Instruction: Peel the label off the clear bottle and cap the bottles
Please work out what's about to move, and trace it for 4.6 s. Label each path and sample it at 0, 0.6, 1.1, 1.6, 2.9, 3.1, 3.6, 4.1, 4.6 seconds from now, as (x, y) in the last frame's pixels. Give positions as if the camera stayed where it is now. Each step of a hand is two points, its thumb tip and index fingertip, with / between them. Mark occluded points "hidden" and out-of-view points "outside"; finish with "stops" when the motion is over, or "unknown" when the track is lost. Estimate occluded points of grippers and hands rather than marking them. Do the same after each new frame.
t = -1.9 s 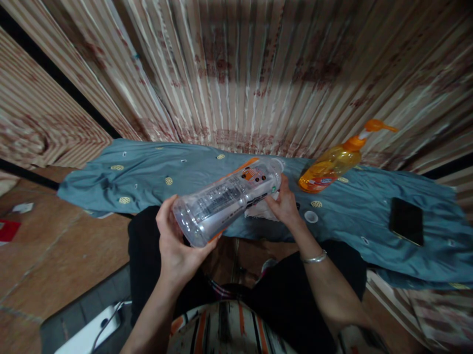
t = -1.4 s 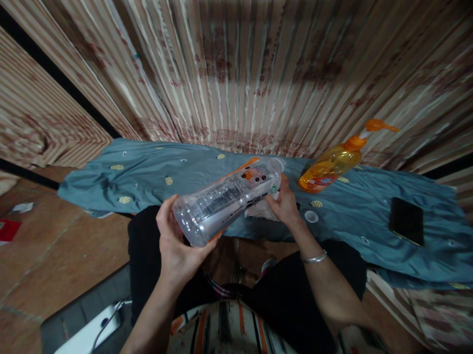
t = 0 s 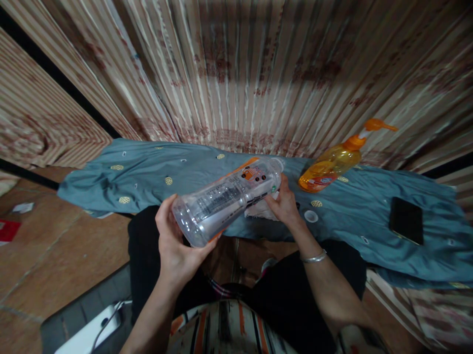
left hand: (223, 230)/(179, 196) (224, 230)/(179, 196) (223, 230)/(178, 196) (225, 231)/(178, 196) (222, 228)/(177, 194) (222, 228)/(178, 194) (219, 227)/(177, 194) (220, 230)/(172, 192) (221, 236)/(170, 192)
right hand: (262, 192)/(272, 173) (261, 192)/(272, 173) (262, 192)/(272, 173) (262, 192)/(273, 173) (255, 198)/(296, 162) (246, 203)/(280, 168) (238, 197)/(221, 178) (239, 197)/(224, 179) (241, 198)/(226, 179)

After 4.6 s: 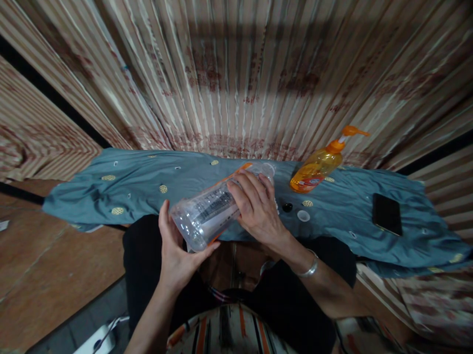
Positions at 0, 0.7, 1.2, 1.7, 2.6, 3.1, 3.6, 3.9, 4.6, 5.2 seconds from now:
left hand: (220, 240)/(168, 200) (223, 244)/(176, 201) (221, 238)/(181, 208) (217, 238)/(177, 207) (219, 237)/(176, 205) (220, 240)/(172, 205) stops
right hand: (238, 201)/(223, 184) (237, 202)/(224, 184) (230, 218)/(231, 191) (267, 192)/(279, 169) (251, 201)/(259, 186) (252, 199)/(256, 190) stops

